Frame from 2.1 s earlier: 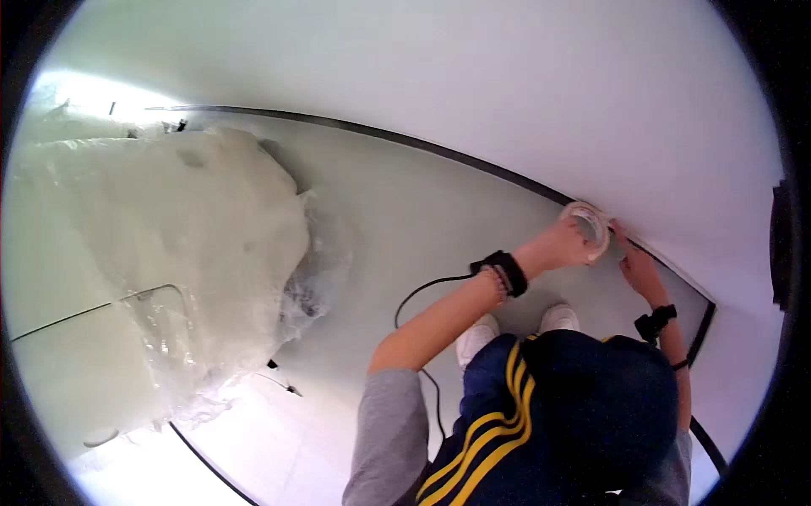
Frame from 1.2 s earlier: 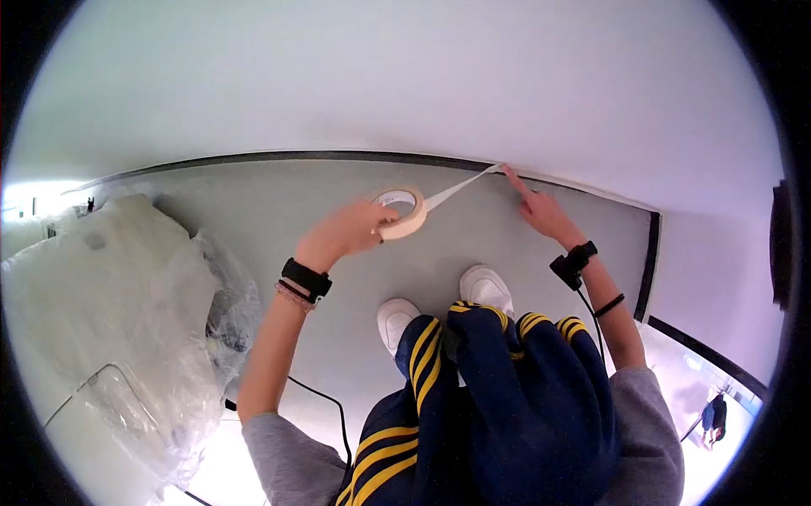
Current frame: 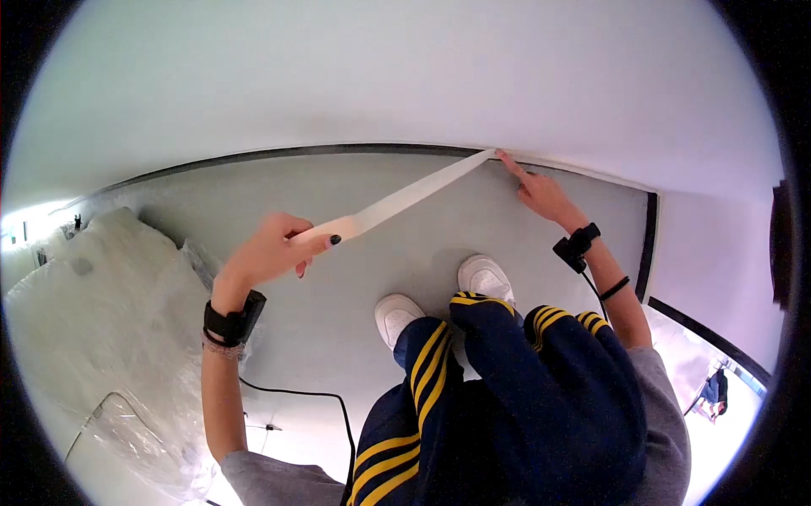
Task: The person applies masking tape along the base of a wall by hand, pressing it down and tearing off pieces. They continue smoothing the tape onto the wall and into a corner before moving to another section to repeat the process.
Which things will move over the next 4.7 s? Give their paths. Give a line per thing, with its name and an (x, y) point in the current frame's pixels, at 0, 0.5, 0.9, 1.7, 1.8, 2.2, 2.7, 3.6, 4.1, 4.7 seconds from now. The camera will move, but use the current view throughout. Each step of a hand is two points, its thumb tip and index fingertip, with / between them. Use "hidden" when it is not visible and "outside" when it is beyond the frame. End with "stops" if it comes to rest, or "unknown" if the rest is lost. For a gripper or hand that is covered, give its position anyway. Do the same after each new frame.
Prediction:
beige masking tape roll: (324, 234) (291, 196) (237, 181) (246, 215) (248, 216) (248, 228) (252, 242) (305, 272) stops
strip of masking tape: (424, 187) (406, 159) (382, 155) (365, 179) (370, 180) (373, 177) (372, 183) (403, 174) (373, 148) (355, 148)
left hand: (329, 248)/(311, 255) (287, 204)/(286, 207) (261, 169)/(239, 178) (255, 212)/(248, 202) (257, 213)/(250, 205) (261, 211)/(258, 219) (262, 222)/(261, 233) (255, 218)/(252, 217) (255, 157)/(250, 152) (271, 152)/(267, 149)
right hand: (526, 187)/(503, 147) (527, 189)/(505, 148) (520, 187)/(497, 147) (269, 208)/(270, 198) (272, 204)/(273, 196) (272, 208)/(276, 203) (277, 213)/(272, 210) (327, 199)/(289, 148) (491, 183)/(474, 149) (474, 187)/(443, 163)

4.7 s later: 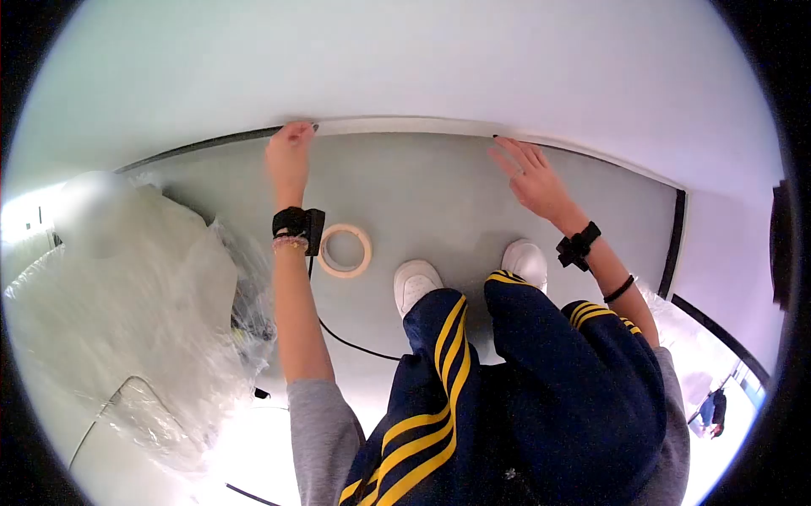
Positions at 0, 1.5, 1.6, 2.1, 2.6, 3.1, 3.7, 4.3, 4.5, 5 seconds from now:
strip of masking tape: (404, 125) (404, 123) (405, 122) (404, 123) (417, 122) (418, 124) (412, 123) (403, 123) (384, 123) (402, 123)
left hand: (314, 126)/(309, 123) (310, 120)/(307, 120) (310, 121)/(307, 121) (309, 122)/(305, 122) (309, 121)/(305, 121) (311, 123)/(303, 124) (305, 123)/(299, 122) (316, 214)/(309, 200) (300, 239)/(291, 225) (318, 196)/(310, 174)
right hand: (521, 172)/(492, 146) (514, 172)/(487, 146) (514, 172)/(487, 146) (511, 160)/(483, 135) (419, 148)/(391, 124) (553, 163)/(517, 138) (587, 174)/(565, 145) (360, 138)/(319, 126) (331, 141)/(295, 132) (348, 163)/(320, 155)

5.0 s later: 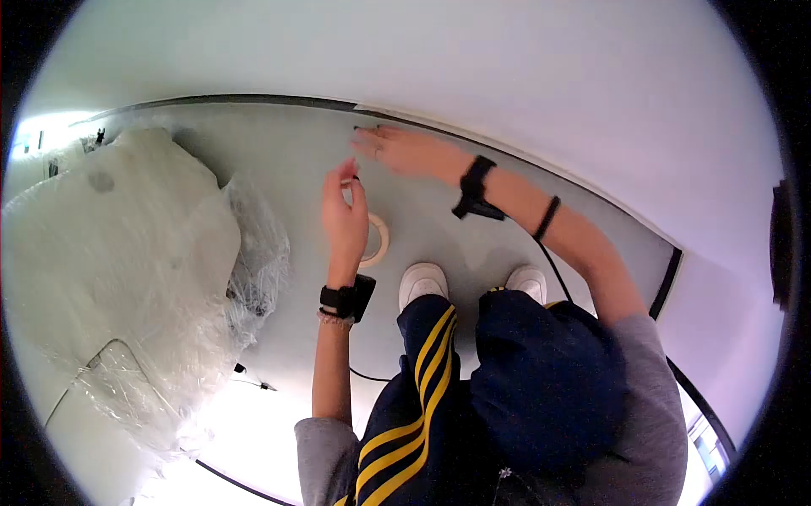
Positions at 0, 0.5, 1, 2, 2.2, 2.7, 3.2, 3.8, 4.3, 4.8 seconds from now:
left hand: (354, 181)/(351, 156) (401, 118)/(354, 104) (409, 120)/(373, 107) (437, 236)/(436, 205) (440, 234)/(439, 207) (460, 245)/(468, 225) stops
right hand: (386, 154)/(360, 139) (507, 217)/(491, 198) (461, 151)/(442, 121) (450, 155)/(428, 126) (485, 170)/(466, 143) (478, 147)/(467, 137) (487, 146)/(488, 145) (531, 167)/(525, 164) (583, 196)/(576, 193) (610, 192)/(597, 190)

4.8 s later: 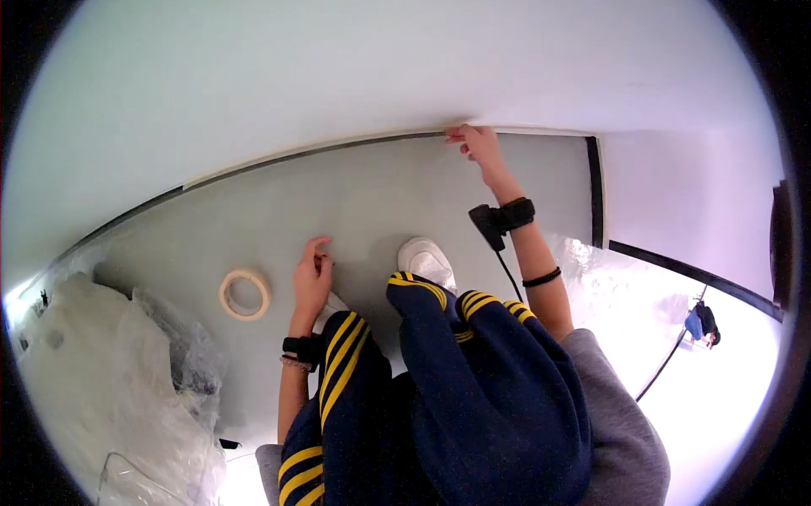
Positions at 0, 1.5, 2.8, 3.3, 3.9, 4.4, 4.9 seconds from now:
left hand: (327, 255)/(328, 236) (329, 256)/(331, 242) (334, 256)/(336, 250) stops
right hand: (459, 124)/(447, 128) (564, 160)/(563, 158) (571, 121)/(560, 116) (574, 124)/(571, 128) (581, 127)/(582, 133) (532, 144)/(537, 134) (538, 131)/(560, 119)

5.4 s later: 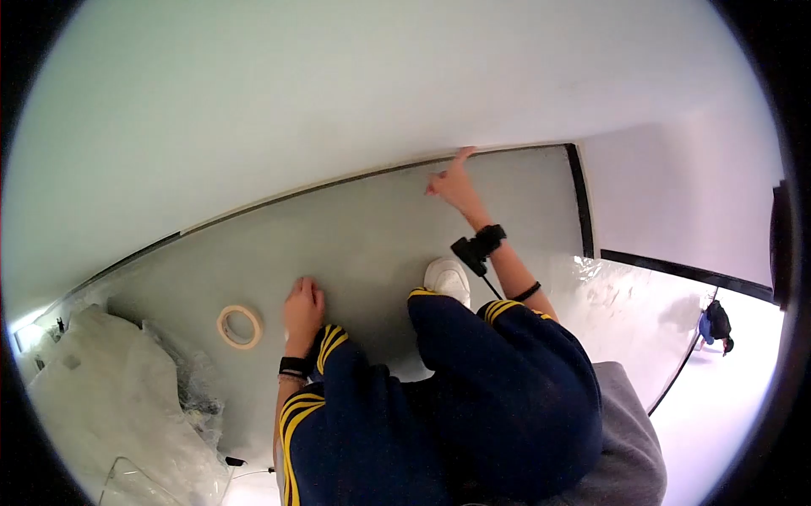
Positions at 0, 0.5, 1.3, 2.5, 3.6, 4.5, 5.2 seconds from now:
left hand: (316, 286)/(313, 284) (310, 291)/(307, 289) (316, 290)/(315, 288) outside outside (261, 329)/(248, 325) (209, 342)/(234, 334)
right hand: (433, 170)/(477, 147) (360, 211)/(399, 169) (380, 205)/(391, 169) (380, 207)/(396, 165) (380, 204)/(392, 161) (327, 226)/(319, 189) (234, 316)/(216, 305)

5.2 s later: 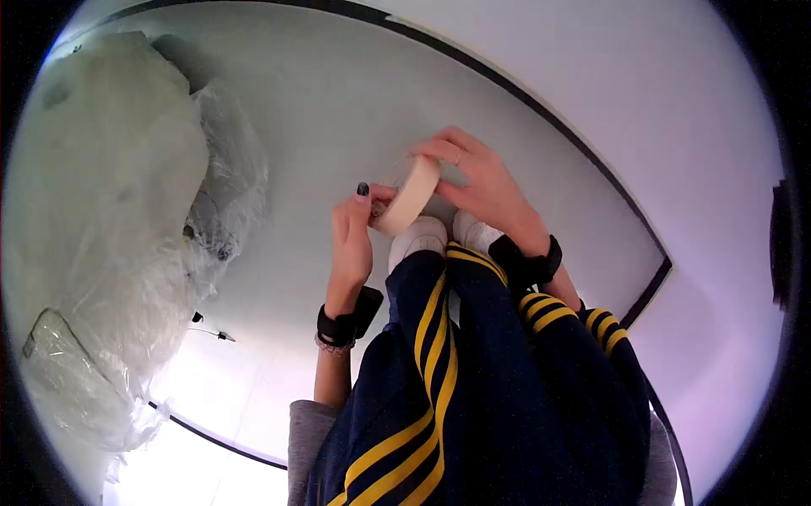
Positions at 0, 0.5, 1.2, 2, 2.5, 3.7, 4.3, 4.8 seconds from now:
beige masking tape roll: (407, 196) (435, 186) (431, 169) (434, 170) (436, 170) (416, 190) (401, 192) (386, 187)
left hand: (357, 185)/(395, 197) (418, 202)/(450, 205) outside unknown
right hand: (430, 180)/(418, 147) (441, 163)/(435, 134) (439, 157)/(435, 140) (450, 155)/(446, 140) (446, 157)/(440, 142) (433, 155)/(430, 137) (420, 217)/(406, 206) (438, 205)/(418, 194)

